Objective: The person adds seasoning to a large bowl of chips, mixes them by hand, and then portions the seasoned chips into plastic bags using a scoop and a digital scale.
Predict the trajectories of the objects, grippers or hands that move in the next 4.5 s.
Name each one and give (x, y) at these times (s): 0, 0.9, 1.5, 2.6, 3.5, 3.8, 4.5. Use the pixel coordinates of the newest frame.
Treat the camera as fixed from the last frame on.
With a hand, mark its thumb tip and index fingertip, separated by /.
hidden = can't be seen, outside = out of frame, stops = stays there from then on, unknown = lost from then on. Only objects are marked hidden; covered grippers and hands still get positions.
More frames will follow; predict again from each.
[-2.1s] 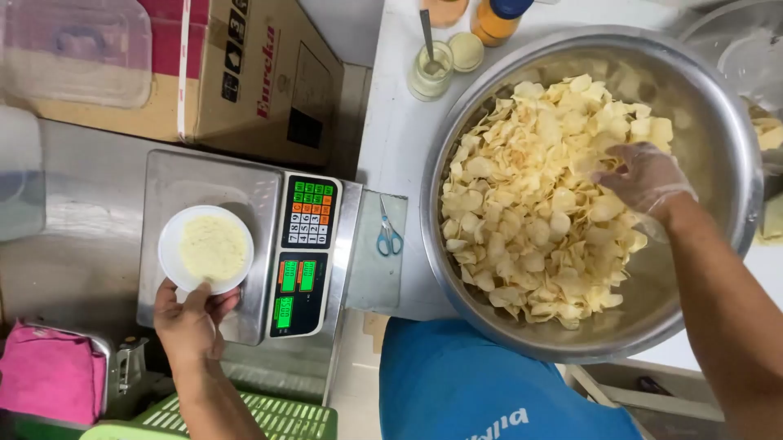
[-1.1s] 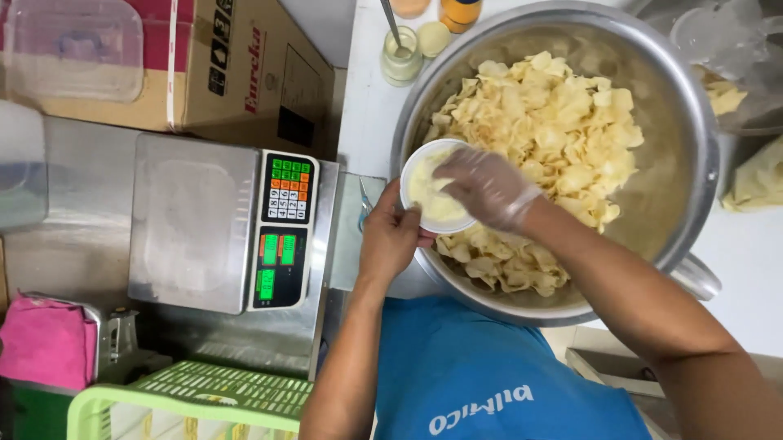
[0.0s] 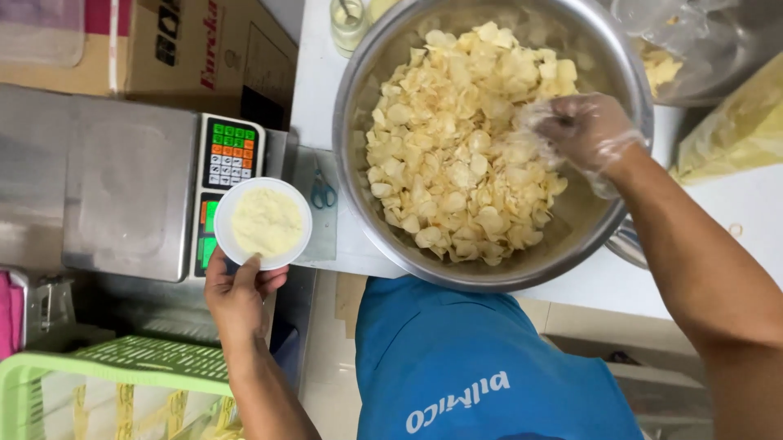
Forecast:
small white seasoning bowl: (263, 224) (283, 201) (368, 173) (324, 188) (347, 178) (343, 189) (398, 164)
left hand: (253, 259)/(238, 235) (268, 236)/(248, 209) (342, 201)/(324, 174) (301, 220)/(284, 192) (319, 206)/(306, 182) (318, 216)/(300, 194) (370, 188)/(352, 156)
right hand: (536, 128)/(539, 118) (416, 186)/(426, 142) (483, 206)/(484, 168) (466, 195)/(465, 192) (480, 164)/(491, 159) (535, 71)/(547, 77) (501, 191)/(488, 172)

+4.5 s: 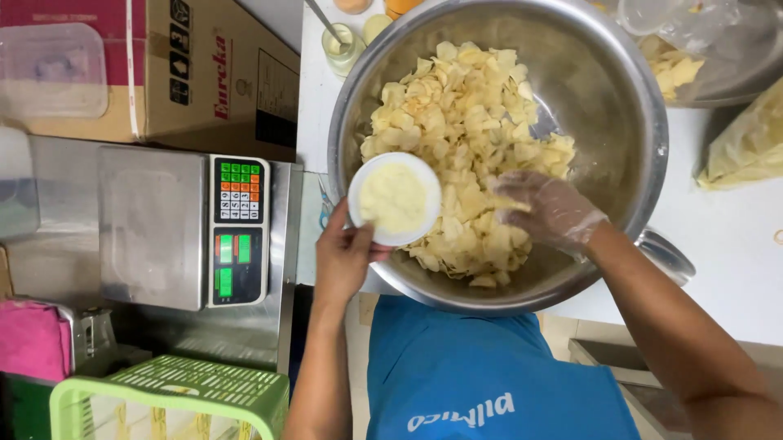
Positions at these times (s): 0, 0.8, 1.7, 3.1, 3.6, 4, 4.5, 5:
small white seasoning bowl: (394, 198) (382, 219) (326, 230) (383, 211) (343, 221) (324, 241) (325, 232) (374, 206)
pile of pale yellow chips: (467, 159) (467, 159) (463, 164) (476, 170) (478, 169) (468, 178) (467, 173) (459, 171)
left hand: (366, 225)/(349, 192) (358, 248)/(341, 214) (306, 260)/(290, 238) (359, 241)/(345, 205) (322, 250)/(305, 225) (307, 268)/(292, 246) (303, 265)/(289, 241) (348, 237)/(330, 209)
right hand: (504, 217)/(492, 196) (534, 82)/(517, 92) (389, 162)/(389, 118) (502, 86)/(488, 84) (551, 117)/(559, 89) (506, 121)/(511, 122) (511, 140)/(544, 141) (474, 164)/(465, 144)

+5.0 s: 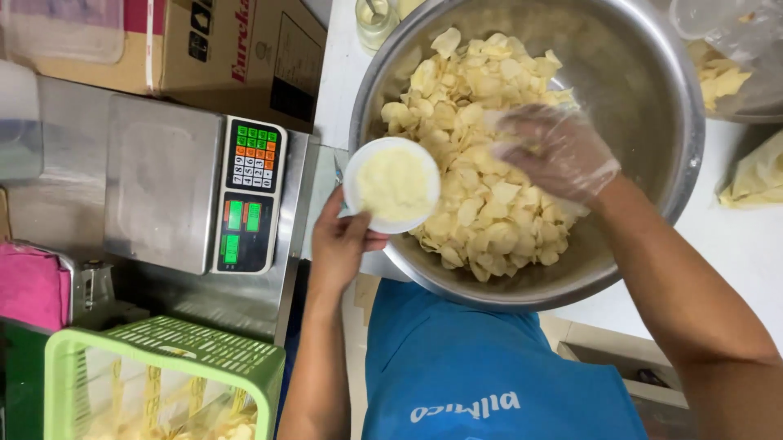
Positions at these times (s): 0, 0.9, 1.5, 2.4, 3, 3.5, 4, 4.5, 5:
small white seasoning bowl: (391, 185) (370, 197) (345, 199) (343, 208) (383, 184) (438, 195) (377, 192) (383, 187) (403, 180)
pile of pale yellow chips: (480, 156) (480, 156) (487, 147) (505, 139) (512, 149) (514, 154) (514, 154) (516, 140) (506, 138)
left hand: (362, 213)/(346, 183) (346, 228)/(331, 195) (322, 229)/(306, 203) (321, 234)/(305, 212) (354, 211)/(341, 181) (409, 216)/(396, 186) (353, 223)/(339, 187) (355, 217)/(343, 188) (373, 208)/(361, 176)
right hand: (501, 151)/(494, 130) (593, 114)/(589, 124) (467, 176)/(471, 140) (391, 131)/(416, 130) (539, 189)/(528, 148) (444, 203)/(425, 193) (532, 107)/(513, 96) (478, 263)/(454, 237) (458, 164)/(459, 148)

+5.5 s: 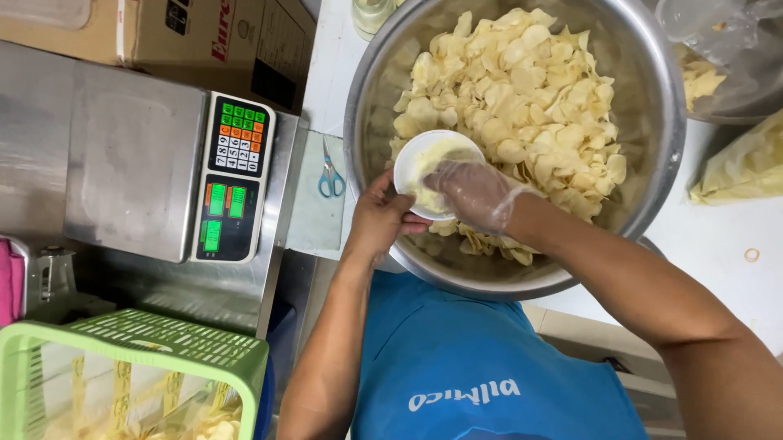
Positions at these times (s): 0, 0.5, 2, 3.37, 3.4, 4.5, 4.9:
small white seasoning bowl: (438, 174) (451, 174) (345, 187) (327, 197) (327, 196) (307, 188) (355, 161)
pile of pale yellow chips: (511, 128) (511, 128) (502, 132) (472, 131) (472, 130) (491, 141) (502, 144)
left hand: (407, 195)/(399, 168) (415, 191)/(408, 156) (325, 212)/(311, 186) (309, 227)/(291, 202) (308, 228)/(291, 202) (288, 213)/(266, 193) (332, 186)/(310, 159)
right hand: (444, 196)/(435, 185) (469, 171)/(465, 158) (580, 83)/(588, 106) (489, 51)/(502, 48) (468, 64)/(480, 53) (431, 109)/(427, 109) (489, 219)/(475, 202)

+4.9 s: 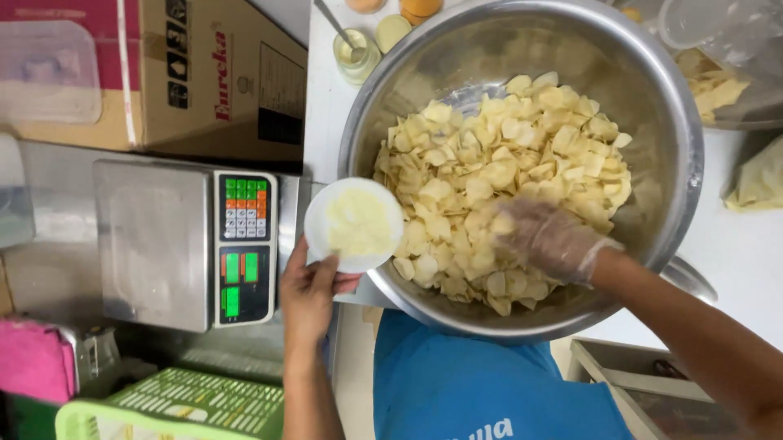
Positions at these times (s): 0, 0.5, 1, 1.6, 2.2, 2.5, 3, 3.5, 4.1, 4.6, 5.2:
small white seasoning bowl: (354, 225) (425, 222) (384, 242) (368, 239) (433, 185) (463, 183) (419, 187) (340, 240) (328, 249) (332, 234) (419, 185)
pile of pale yellow chips: (502, 189) (507, 218) (507, 218) (500, 196) (498, 191) (498, 191) (495, 193) (487, 194) (474, 189) (470, 178) (474, 172)
left hand: (332, 256)/(310, 227) (398, 253)/(382, 219) (365, 276)/(342, 238) (347, 272)/(328, 241) (401, 217)/(380, 190) (421, 209)/(403, 178) (391, 222)/(371, 193) (327, 276)/(308, 252) (317, 287)/(298, 261) (319, 279)/(288, 249) (383, 232)/(371, 200)
right hand: (498, 261)/(483, 243) (438, 243)/(422, 219) (558, 138)/(536, 113) (582, 140)/(583, 127) (570, 120)/(524, 104) (569, 118)/(515, 100) (562, 136)/(543, 132) (518, 177)/(519, 189) (566, 201)/(568, 219) (523, 149)/(517, 161) (487, 194)/(473, 181)

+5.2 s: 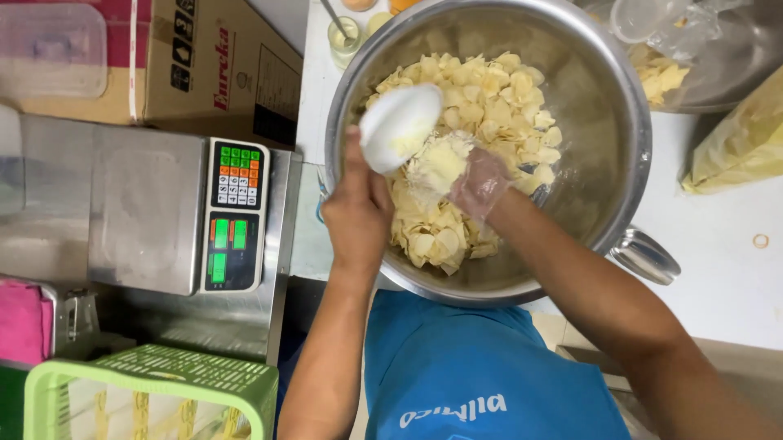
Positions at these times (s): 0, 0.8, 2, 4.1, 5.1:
small white seasoning bowl: (400, 127) (322, 170) (464, 165) outside outside
pile of pale yellow chips: (459, 153) (459, 153) (459, 153) (454, 164) (485, 125)
left hand: (367, 175)/(356, 138) (306, 213)/(283, 183) (428, 205)/(428, 173) (299, 3)/outside outside/(430, 3)
right hand: (465, 166)/(453, 157) (499, 164)/(502, 147) (484, 192)/(477, 174) (502, 234)/(501, 229) (548, 180)/(547, 159)

